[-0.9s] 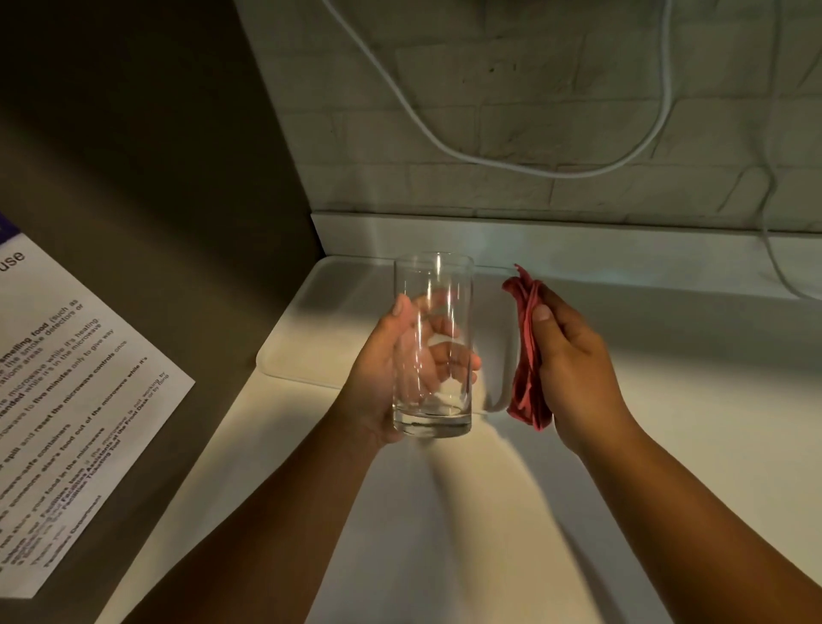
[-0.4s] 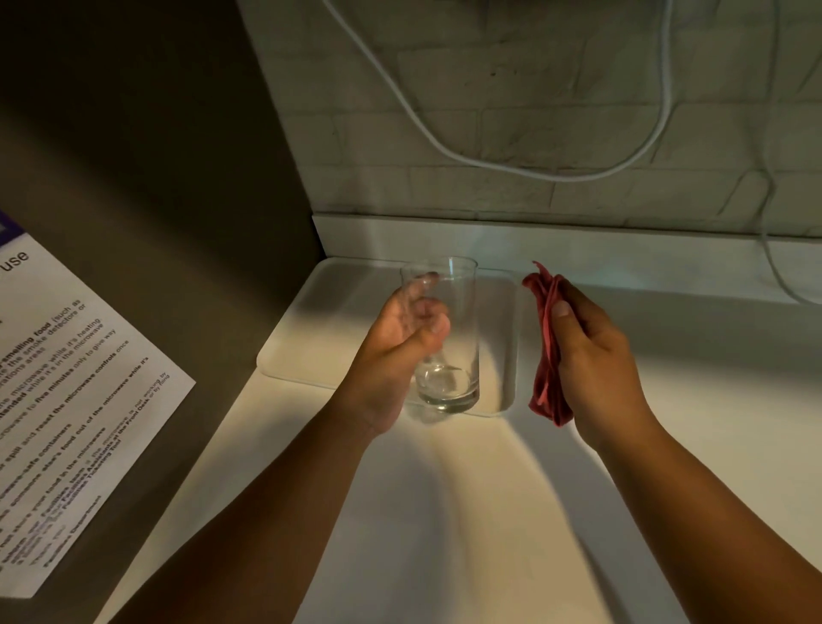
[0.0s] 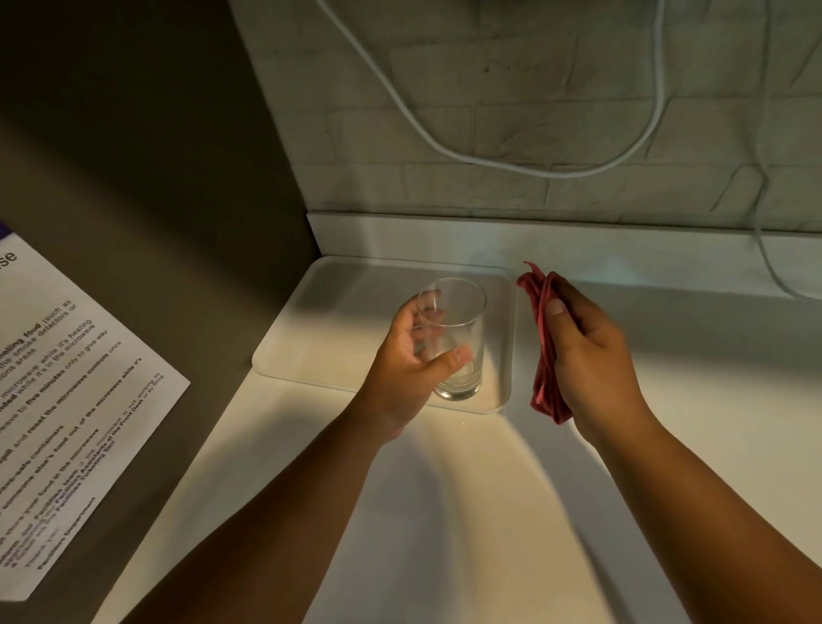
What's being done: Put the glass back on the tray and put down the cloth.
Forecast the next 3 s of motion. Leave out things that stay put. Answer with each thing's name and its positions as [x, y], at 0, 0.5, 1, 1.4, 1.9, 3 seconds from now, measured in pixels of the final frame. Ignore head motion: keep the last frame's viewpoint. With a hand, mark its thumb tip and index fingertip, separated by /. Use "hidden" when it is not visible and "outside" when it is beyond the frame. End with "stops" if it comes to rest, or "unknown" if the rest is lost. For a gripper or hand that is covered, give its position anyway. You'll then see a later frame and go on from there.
red cloth: [546, 347] [558, 350] [593, 357] [604, 378] [604, 367] [589, 333]
left hand: [470, 354]/[442, 295] [448, 270]/[430, 234] [571, 342]/[593, 297] [563, 341]/[570, 351] [548, 353]/[555, 347] [575, 365]/[557, 316]
right hand: [554, 297]/[553, 272] [556, 305]/[563, 264] [605, 358]/[594, 305] [612, 371]/[606, 360] [632, 353]/[623, 343] [603, 362]/[609, 324]

